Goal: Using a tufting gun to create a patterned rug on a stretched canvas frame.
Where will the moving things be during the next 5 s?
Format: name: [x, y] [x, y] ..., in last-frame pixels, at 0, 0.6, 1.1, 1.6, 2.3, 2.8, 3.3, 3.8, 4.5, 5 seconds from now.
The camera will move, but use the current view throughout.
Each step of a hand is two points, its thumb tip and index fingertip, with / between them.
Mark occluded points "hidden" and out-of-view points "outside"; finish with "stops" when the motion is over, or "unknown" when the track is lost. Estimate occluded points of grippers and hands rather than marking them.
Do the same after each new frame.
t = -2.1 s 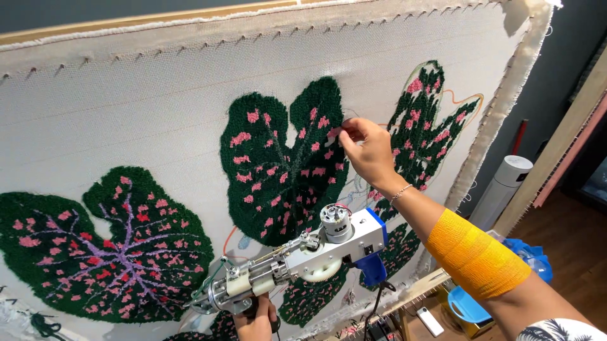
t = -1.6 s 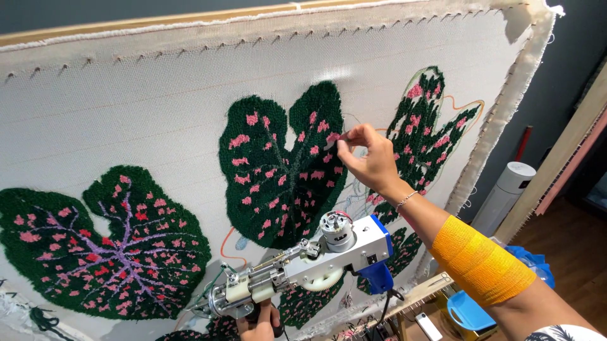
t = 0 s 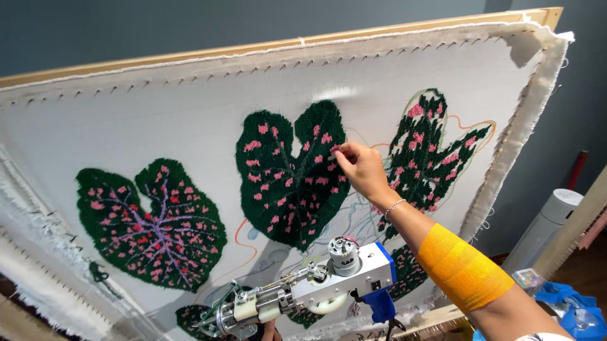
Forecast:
silver and blue tufting gun: hidden hidden [357, 275] [460, 270] [474, 265] [473, 256] [471, 184] [456, 167] [414, 168] [422, 159]
right hand: [337, 154]/[339, 152] [355, 159]/[353, 153] [443, 303]/[412, 299] [506, 308]/[483, 305] [526, 314]/[506, 307] [526, 310]/[505, 301] [499, 245]/[485, 239] [482, 227]/[469, 224] [409, 216]/[415, 222] [414, 209]/[414, 211]

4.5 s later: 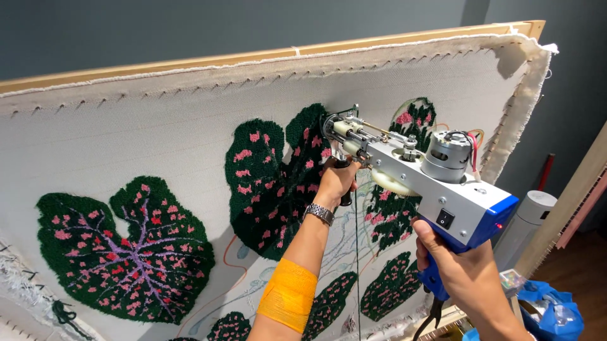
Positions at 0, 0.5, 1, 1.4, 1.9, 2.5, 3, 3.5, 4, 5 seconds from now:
silver and blue tufting gun: [410, 176] [416, 168] [444, 173] [472, 183] [457, 222] [430, 227] [412, 220] [382, 216] [393, 214] [424, 229]
left hand: [360, 160]/[360, 166] [362, 154]/[361, 169] [373, 167]/[373, 165] [396, 184]/[397, 186] [384, 221]/[389, 219] [368, 223]/[372, 227] [362, 216]/[366, 220] [344, 204]/[345, 209] [349, 203]/[348, 205] [371, 224]/[369, 229]
right hand: [415, 226]/[420, 231] [419, 218]/[417, 220] [473, 230]/[457, 225] [510, 250]/[489, 237] [490, 279]/[474, 269] [461, 277]/[452, 269] [434, 267]/[429, 262] [389, 258]/[395, 264] [402, 256]/[406, 249] [456, 279]/[446, 271]

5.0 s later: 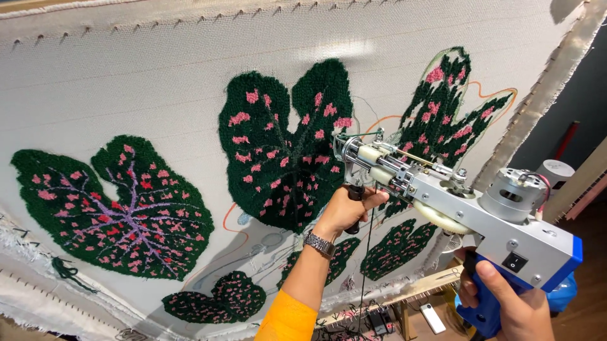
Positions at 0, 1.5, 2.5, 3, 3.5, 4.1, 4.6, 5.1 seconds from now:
silver and blue tufting gun: [448, 207] [424, 182] [501, 201] [501, 205] [488, 204] [475, 207] [457, 206] [453, 201]
left hand: [386, 196]/[381, 200] [369, 170]/[364, 170] [341, 137]/[329, 135] [330, 156]/[326, 158] [343, 151]/[338, 150] [359, 180]/[355, 168] [386, 194]/[388, 197] [387, 199]/[380, 205]
right hand: [480, 265]/[466, 253] [445, 237]/[444, 226] [541, 273]/[506, 262] [539, 276]/[503, 264] [526, 276]/[501, 257] [513, 274]/[483, 260] [492, 267]/[474, 255] [489, 260]/[470, 250]

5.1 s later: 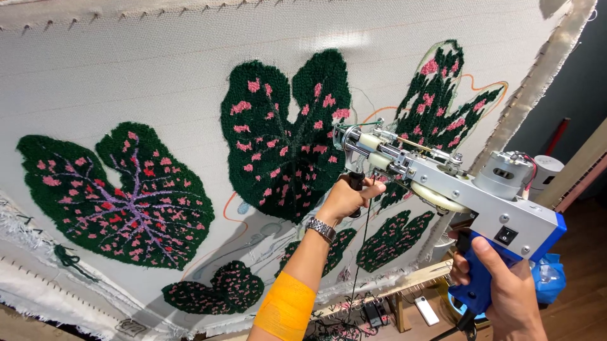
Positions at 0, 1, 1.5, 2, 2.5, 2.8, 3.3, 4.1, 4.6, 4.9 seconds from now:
silver and blue tufting gun: [446, 188] [396, 181] [401, 177] [424, 176] [466, 187] [452, 185] [441, 186] [405, 174] [423, 175] [453, 180]
left hand: [383, 188]/[377, 193] [355, 162]/[352, 164] [355, 157]/[354, 160] [363, 165]/[363, 160] [391, 179]/[389, 181] [385, 181]/[385, 185] [382, 180]/[382, 184] [360, 159]/[355, 177] [364, 159]/[362, 159] [385, 168]/[389, 172]
right hand: [479, 241]/[462, 233] [404, 230]/[405, 229] [403, 222]/[406, 228] [439, 227]/[434, 219] [496, 246]/[477, 232] [482, 241]/[469, 230] [470, 237]/[461, 229] [409, 218]/[414, 220] [439, 225]/[436, 215] [488, 239]/[480, 225]

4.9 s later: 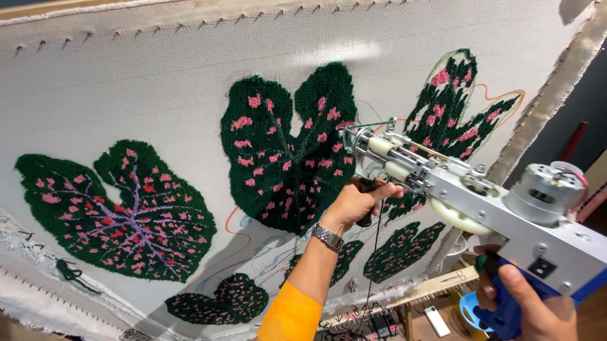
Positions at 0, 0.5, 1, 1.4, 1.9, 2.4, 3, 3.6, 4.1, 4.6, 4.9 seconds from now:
silver and blue tufting gun: [469, 203] [469, 211] [456, 203] [413, 193] [410, 190] [421, 189] [481, 208] [461, 207] [423, 194] [412, 193] [419, 192]
left hand: [394, 186]/[398, 190] [398, 202]/[396, 203] [397, 196]/[394, 200] [372, 174]/[366, 183] [367, 168]/[352, 192] [371, 171]/[369, 172] [403, 197]/[405, 198] [397, 201]/[397, 202] [376, 177]/[374, 180] [369, 172]/[367, 185] [372, 173]/[362, 192]
right hand: [508, 271]/[498, 252] [504, 275]/[496, 255] [488, 263]/[481, 248] [425, 248]/[427, 242] [416, 241]/[418, 243] [432, 241]/[430, 238] [519, 274]/[507, 252] [495, 269]/[488, 254] [437, 252]/[440, 244] [419, 245]/[423, 248] [430, 244]/[433, 241]

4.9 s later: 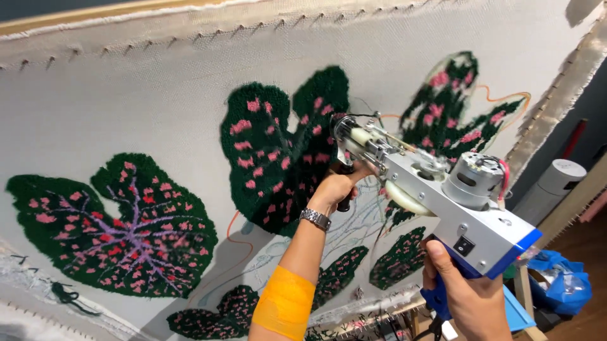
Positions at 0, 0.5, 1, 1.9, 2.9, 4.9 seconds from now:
silver and blue tufting gun: [419, 191] [485, 205] [383, 201] [297, 258] [297, 262] [195, 277]
left hand: [370, 172]/[360, 192] [401, 193]/[407, 195] [320, 225]/[322, 221] [256, 286]/[251, 282] [257, 286]/[252, 283] [166, 307]/[166, 300]
right hand: [432, 245]/[436, 242] [526, 268]/[501, 254] [566, 215]/[445, 199] [349, 160]/[355, 158] [345, 156]/[351, 154] unknown

